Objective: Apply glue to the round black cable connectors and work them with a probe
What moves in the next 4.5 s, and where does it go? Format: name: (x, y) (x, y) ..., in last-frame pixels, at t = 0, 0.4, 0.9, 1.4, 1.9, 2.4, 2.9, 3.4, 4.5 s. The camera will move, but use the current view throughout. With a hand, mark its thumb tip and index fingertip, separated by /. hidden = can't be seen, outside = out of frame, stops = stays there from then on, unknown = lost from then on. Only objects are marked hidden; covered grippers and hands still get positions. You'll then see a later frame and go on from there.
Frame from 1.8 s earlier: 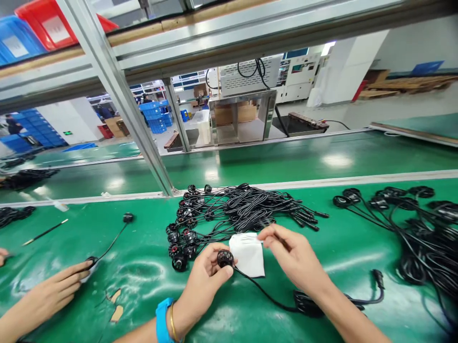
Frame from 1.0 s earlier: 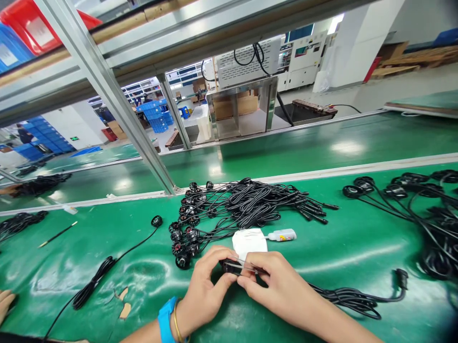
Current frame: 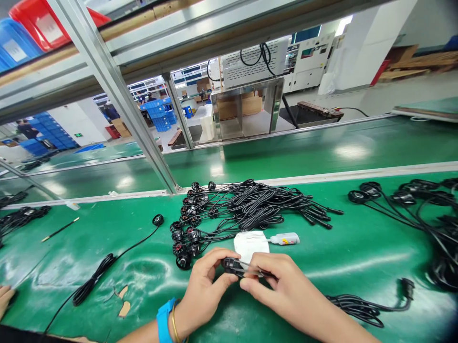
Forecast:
long metal tweezers: (255, 272) (320, 231) (339, 238) stops
small white glue bottle: (285, 239) (285, 239) (285, 239) (285, 239) (285, 239) (289, 232) (287, 232) (287, 236) (296, 253)
left hand: (237, 275)/(238, 259) (240, 273)/(240, 260) (245, 284)/(241, 255) (240, 278)/(241, 258) (243, 283)/(242, 265) (240, 279)/(239, 263) (241, 281)/(239, 265) (241, 278)/(238, 263) (240, 273)/(235, 257)
right hand: (247, 273)/(255, 284) (315, 226)/(320, 229) (248, 271)/(243, 273) (245, 275)/(244, 280) (281, 239)/(279, 232) (281, 230)/(275, 229) (275, 234)/(275, 231) (275, 241)/(274, 232) (282, 261)/(278, 253)

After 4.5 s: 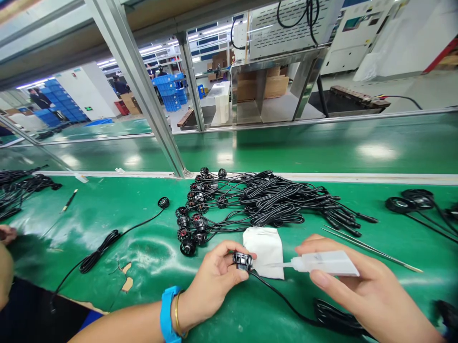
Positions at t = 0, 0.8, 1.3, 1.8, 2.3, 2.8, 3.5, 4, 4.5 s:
round black connector with cable: (243, 261) (244, 262) (244, 262) (244, 263) (245, 266) (246, 263) (244, 269) (241, 277) (242, 290)
small white glue bottle: (326, 264) (322, 266) (319, 266) (343, 255) (304, 250) (301, 245) stops
left hand: (252, 273)/(247, 254) (253, 276)/(248, 256) (254, 276)/(248, 255) (253, 277)/(248, 256) (256, 282)/(252, 261) (254, 276)/(254, 260) (245, 284)/(255, 267) (242, 295)/(253, 275) (243, 298)/(259, 284)
right hand: (306, 269)/(299, 258) (302, 270)/(295, 258) (300, 269)/(294, 258) (319, 257)/(316, 247) (294, 251)/(288, 241) (271, 291)/(269, 287) (265, 280)/(262, 289) (260, 289)/(262, 301) (262, 296)/(262, 306)

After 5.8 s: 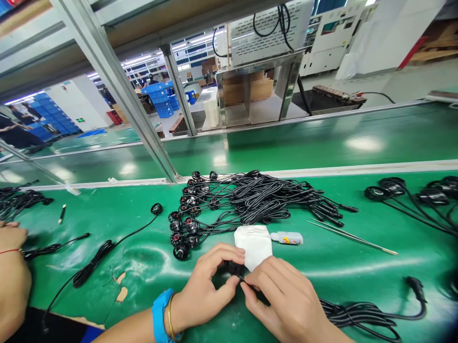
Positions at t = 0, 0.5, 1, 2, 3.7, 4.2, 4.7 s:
round black connector with cable: (235, 269) (239, 275) (227, 258) (221, 302) stops
round black connector with cable: hidden hidden hidden (178, 225) (198, 246) (234, 276) (226, 258)
left hand: (237, 279)/(246, 265) (240, 281)/(246, 273) (236, 270)/(237, 263) (184, 220)/(188, 217) (204, 259)/(208, 238) (238, 307)/(235, 265) (237, 279)/(229, 247)

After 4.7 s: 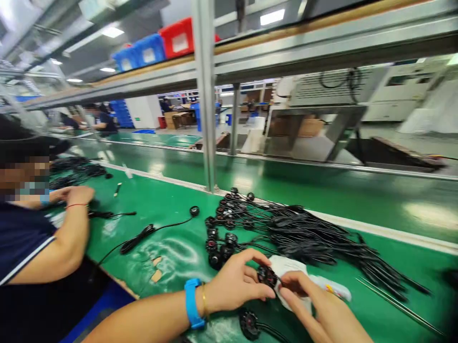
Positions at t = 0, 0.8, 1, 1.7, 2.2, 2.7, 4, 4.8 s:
round black connector with cable: (267, 277) (278, 277) (279, 277) (275, 271) (277, 276) (280, 280) (273, 275) (277, 278)
left hand: (282, 300)/(271, 268) (284, 292)/(284, 267) (283, 290)/(283, 265) (281, 285)/(280, 262) (279, 285)/(283, 271) (283, 290)/(285, 268) (284, 287)/(282, 266) (282, 288)/(286, 269)
right hand: (285, 296)/(286, 293) (303, 295)/(296, 290) (298, 296)/(290, 278) (302, 293)/(295, 297) (303, 293)/(299, 304) (302, 295)/(298, 309) (295, 294)/(289, 303) (299, 294)/(294, 304)

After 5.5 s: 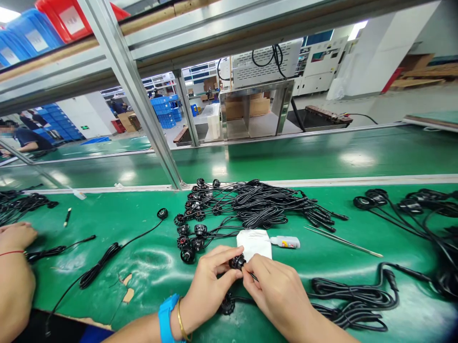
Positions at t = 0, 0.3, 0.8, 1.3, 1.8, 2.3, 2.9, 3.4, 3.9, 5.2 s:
small white glue bottle: (286, 242) (286, 242) (286, 242) (286, 242) (286, 242) (286, 242) (286, 243) (289, 231) (289, 231) (291, 248)
left hand: (243, 271)/(247, 249) (239, 263)/(237, 240) (241, 266)/(240, 243) (242, 268)/(241, 245) (238, 262)/(238, 242) (238, 266)/(237, 251) (242, 276)/(237, 254) (242, 277)/(237, 257) (240, 271)/(235, 255) (240, 265)/(231, 249)
right hand: (251, 266)/(250, 279) (248, 263)/(250, 269) (252, 265)/(252, 276) (249, 264)/(251, 276) (252, 264)/(250, 268) (246, 269)/(243, 273) (283, 246)/(279, 240) (278, 232)/(278, 229) (278, 234)/(278, 230) (279, 255)/(278, 246)

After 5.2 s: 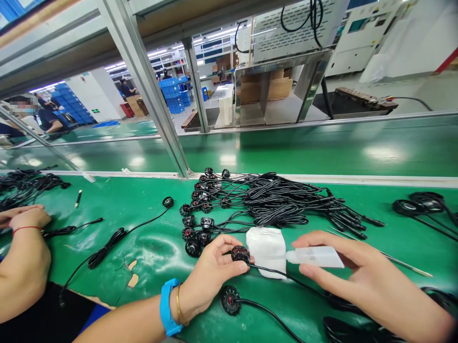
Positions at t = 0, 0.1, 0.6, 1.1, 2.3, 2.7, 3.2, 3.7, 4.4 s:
round black connector with cable: (240, 255) (240, 255) (240, 255) (241, 256) (241, 258) (240, 259) (239, 261) (238, 269) (242, 261)
small white glue bottle: (316, 256) (314, 257) (313, 262) (319, 264) (304, 247) stops
left hand: (251, 267)/(241, 248) (251, 267)/(241, 248) (251, 268)/(241, 249) (252, 267)/(241, 248) (255, 271)/(244, 254) (251, 266)/(245, 252) (251, 271)/(242, 255) (243, 284)/(243, 261) (246, 268)/(239, 244)
right hand: (299, 263)/(298, 251) (299, 265)/(296, 253) (295, 266)/(295, 254) (304, 272)/(301, 255) (265, 277)/(261, 270) (260, 270)/(257, 272) (259, 274)/(257, 276) (258, 281)/(260, 290) (261, 270)/(270, 280)

